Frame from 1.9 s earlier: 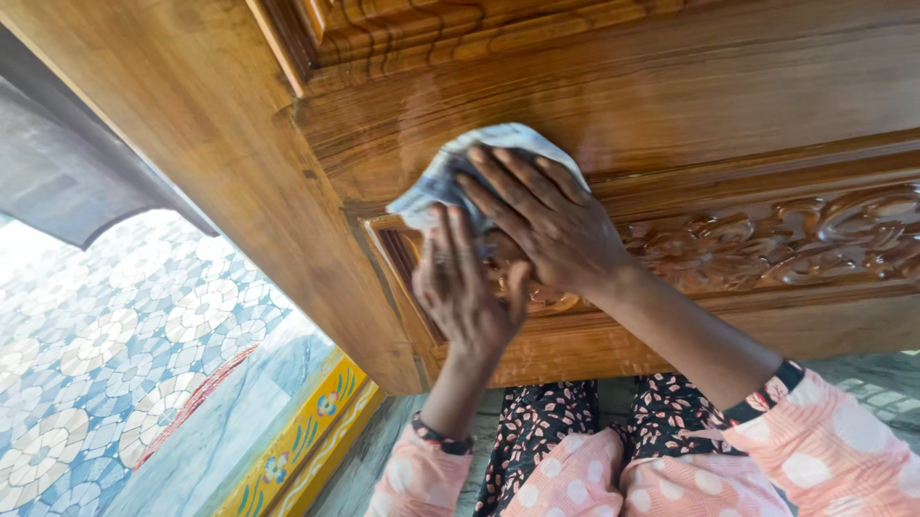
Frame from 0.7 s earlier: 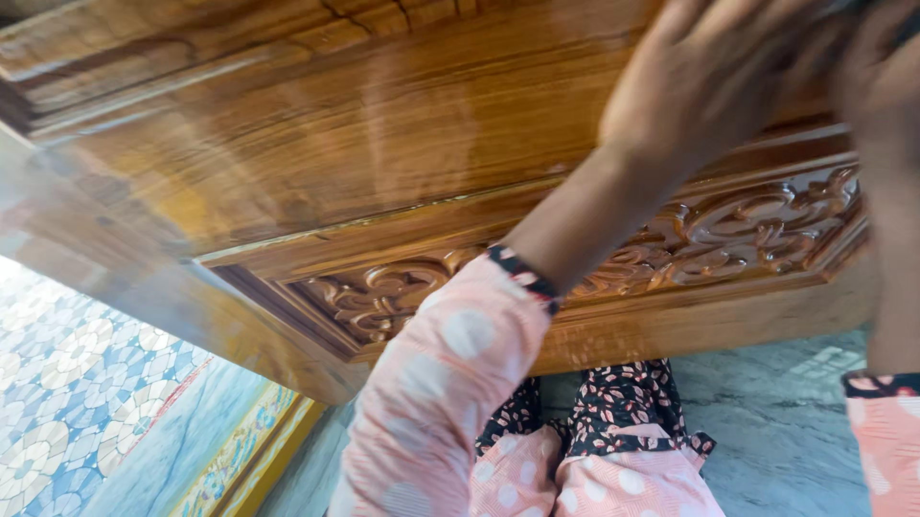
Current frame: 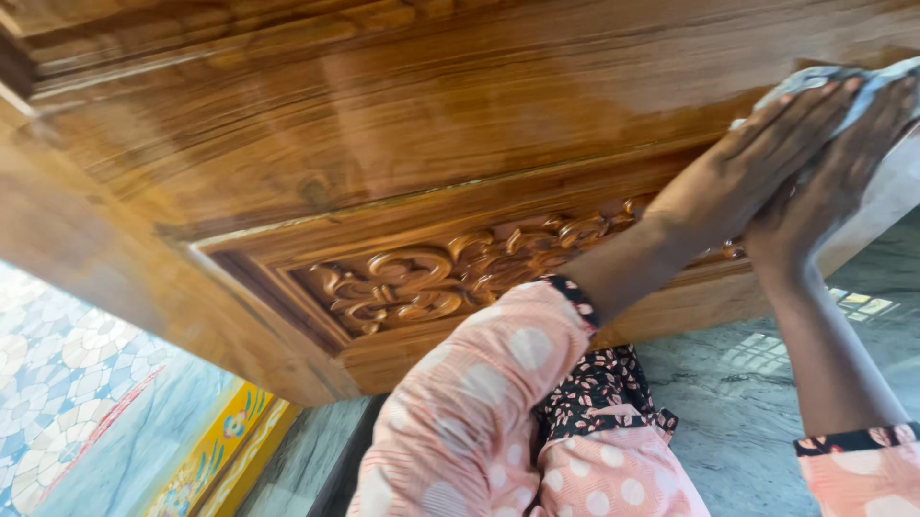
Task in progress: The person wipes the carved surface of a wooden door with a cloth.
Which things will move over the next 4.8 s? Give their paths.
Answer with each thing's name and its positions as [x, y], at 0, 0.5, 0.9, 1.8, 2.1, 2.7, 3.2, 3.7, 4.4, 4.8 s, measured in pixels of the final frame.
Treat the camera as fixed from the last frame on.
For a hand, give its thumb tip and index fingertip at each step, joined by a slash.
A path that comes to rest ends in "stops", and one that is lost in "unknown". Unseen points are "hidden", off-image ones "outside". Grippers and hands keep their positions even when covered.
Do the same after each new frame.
light blue-grey cloth: [848, 90] [476, 172] [163, 265] [374, 420] [405, 395] [445, 383] [525, 364] [491, 357] [439, 371] [548, 343]
left hand: [789, 162]/[845, 104] [440, 224]/[449, 182] [142, 288]/[136, 252] [394, 434]/[359, 421] [421, 414]/[388, 395] [457, 410]/[435, 381] [513, 399]/[509, 364] [505, 375]/[467, 354] [450, 387]/[410, 367] [551, 381]/[533, 342]
right hand: [776, 156]/[878, 104] [519, 195]/[502, 159] [238, 295]/[193, 263] [400, 443]/[379, 419] [429, 416]/[414, 391] [465, 413]/[457, 381] [515, 392]/[536, 356] [518, 388]/[513, 350] [449, 406]/[453, 365] [551, 377]/[566, 338]

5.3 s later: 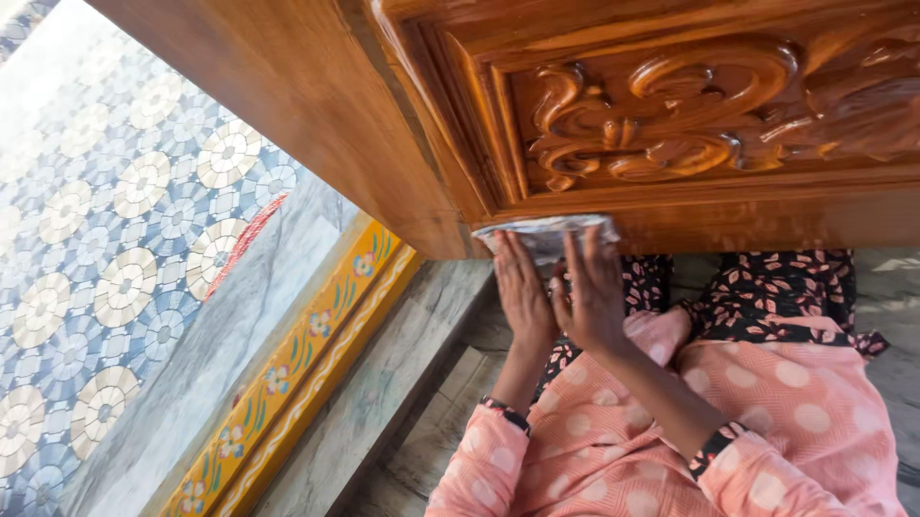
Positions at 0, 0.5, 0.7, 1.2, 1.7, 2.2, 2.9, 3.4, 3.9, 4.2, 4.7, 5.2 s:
light blue-grey cloth: [546, 237] [677, 230] [706, 229] [693, 231] [558, 264] [679, 245] [601, 241] [625, 237] [645, 238] [683, 235] [585, 247] [716, 240]
left hand: [552, 266]/[510, 229] [653, 281]/[639, 234] [682, 270]/[684, 221] [670, 288]/[667, 243] [559, 300]/[522, 259] [671, 293]/[653, 236] [612, 281]/[562, 238] [625, 270]/[579, 229] [651, 269]/[606, 228] [671, 278]/[640, 227] [601, 274]/[547, 246] [709, 279]/[689, 225]
right hand: [558, 277]/[573, 233] [661, 271]/[715, 233] [686, 268]/[748, 230] [670, 261]/[730, 222] [565, 303]/[574, 256] [683, 288]/[714, 238] [635, 276]/[652, 229] [658, 277]/[695, 227] [671, 273]/[717, 228] [684, 278]/[747, 231] [621, 289]/[645, 244] [720, 278]/[794, 240]

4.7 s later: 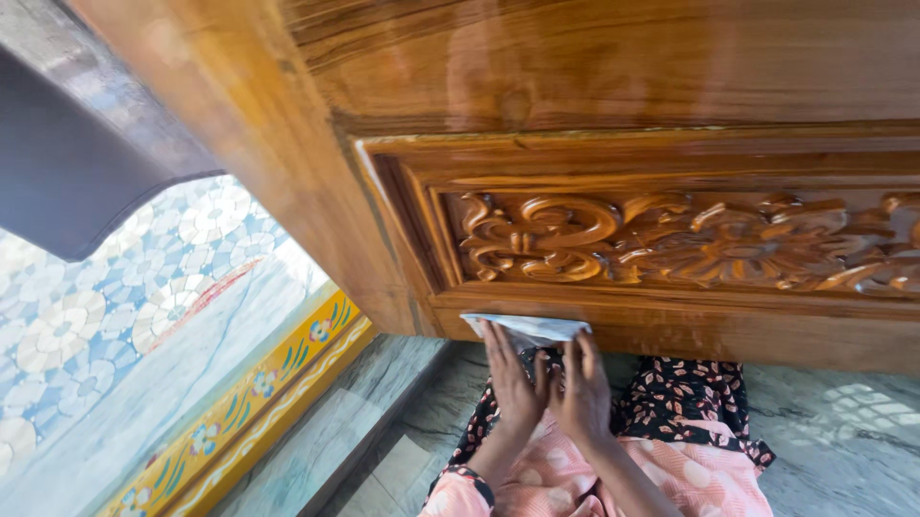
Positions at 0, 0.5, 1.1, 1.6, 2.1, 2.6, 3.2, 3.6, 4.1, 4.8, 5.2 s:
light blue-grey cloth: [528, 330] [634, 336] [423, 330] [523, 322] [556, 320] [436, 323] [615, 316] [567, 315] [640, 314] [501, 312] [649, 311]
left hand: [538, 355]/[494, 326] [627, 369]/[610, 321] [446, 338]/[396, 322] [557, 354]/[525, 313] [569, 345]/[556, 304] [451, 333]/[431, 303] [639, 340]/[629, 297] [599, 341]/[586, 295] [628, 350]/[620, 304] [498, 334]/[474, 303] [635, 335]/[626, 300]
right hand: [558, 371]/[576, 333] [639, 370]/[697, 343] [474, 362]/[466, 325] [561, 373]/[581, 336] [593, 355]/[608, 314] [485, 392]/[484, 355] [642, 348]/[683, 324] [605, 356]/[606, 345] [643, 343]/[668, 313] [518, 347]/[513, 317] [664, 335]/[659, 310]

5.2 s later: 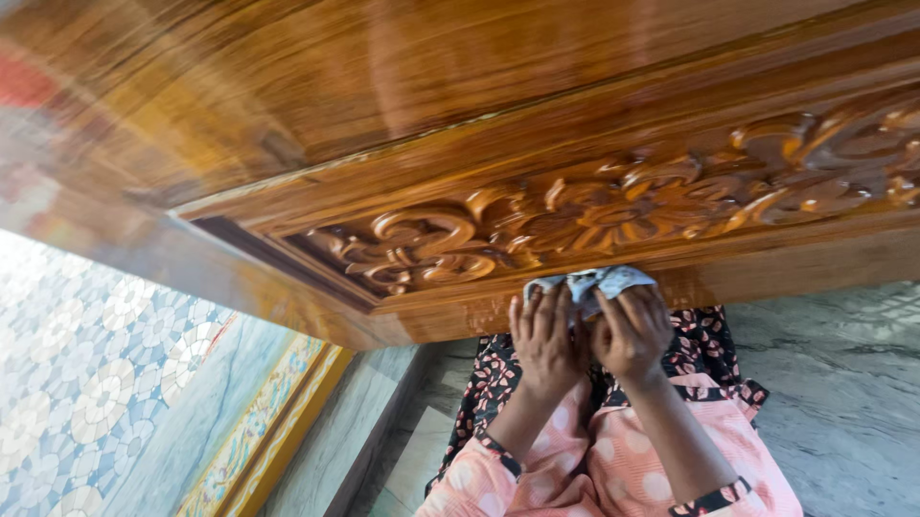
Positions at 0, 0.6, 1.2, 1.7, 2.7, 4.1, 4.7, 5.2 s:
light blue-grey cloth: [589, 289] [774, 261] [519, 319] [390, 343] [447, 332] [640, 306] [662, 291] [866, 265]
left hand: [579, 315]/[562, 281] [734, 322]/[752, 266] [524, 350]/[505, 314] [414, 358]/[375, 344] [457, 358]/[428, 332] [610, 356]/[612, 311] [585, 351]/[580, 304] [521, 315]/[505, 298]
right hand: [609, 311]/[599, 286] [775, 295]/[809, 263] [528, 355]/[538, 316] [417, 372]/[401, 344] [461, 358]/[451, 325] [629, 328]/[665, 299] [632, 307]/[691, 280] [864, 277]/outside

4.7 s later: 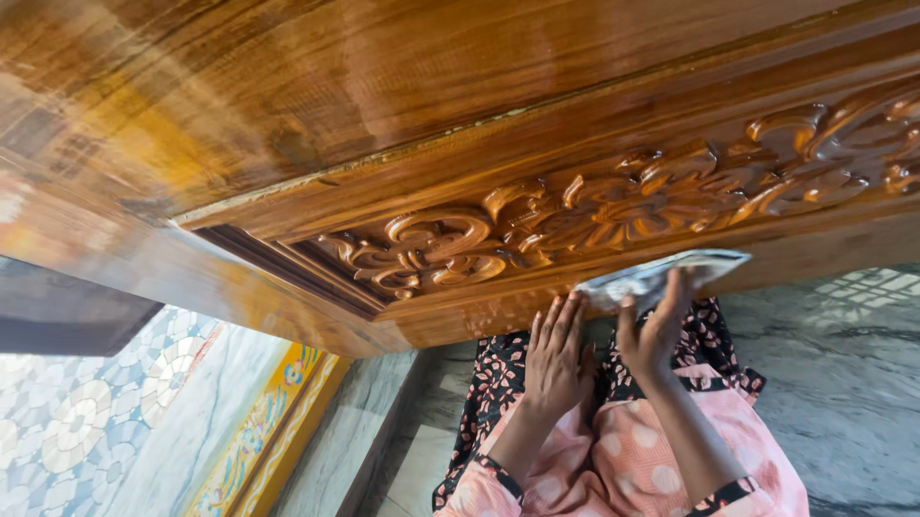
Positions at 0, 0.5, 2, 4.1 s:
light blue-grey cloth: [658, 279] [843, 242] [572, 253] outside
left hand: [587, 343]/[579, 297] [519, 313]/[502, 296] [388, 343]/[342, 323] [268, 191]/[170, 147]
right hand: [630, 296]/[686, 266] [842, 253]/[907, 236] [579, 258]/[588, 254] [853, 32]/outside

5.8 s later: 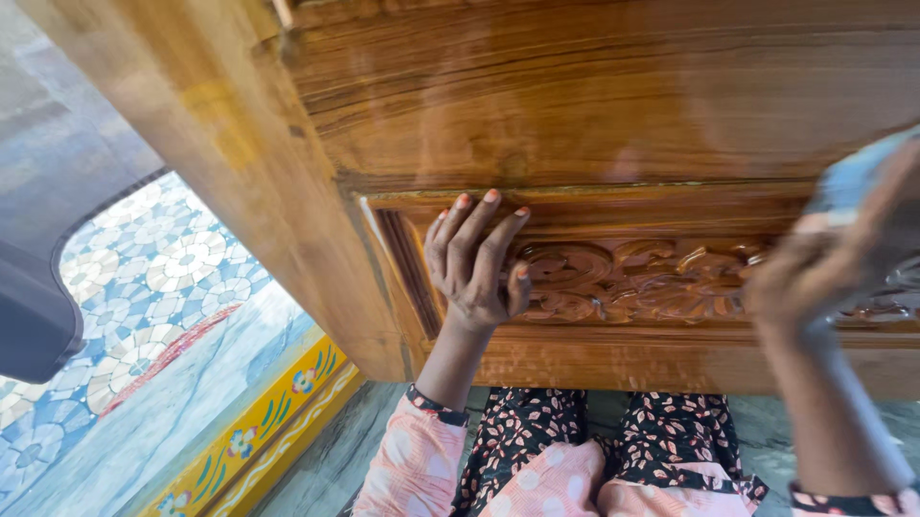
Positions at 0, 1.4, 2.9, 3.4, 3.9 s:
light blue-grey cloth: [867, 180] [315, 179] hidden hidden outside
left hand: [523, 258]/[517, 210] [400, 188]/[315, 163] [664, 174]/[697, 107] [668, 194]/[685, 136] [637, 284]/[618, 241]
right hand: [773, 219]/[857, 151] [623, 241]/[624, 182] unknown

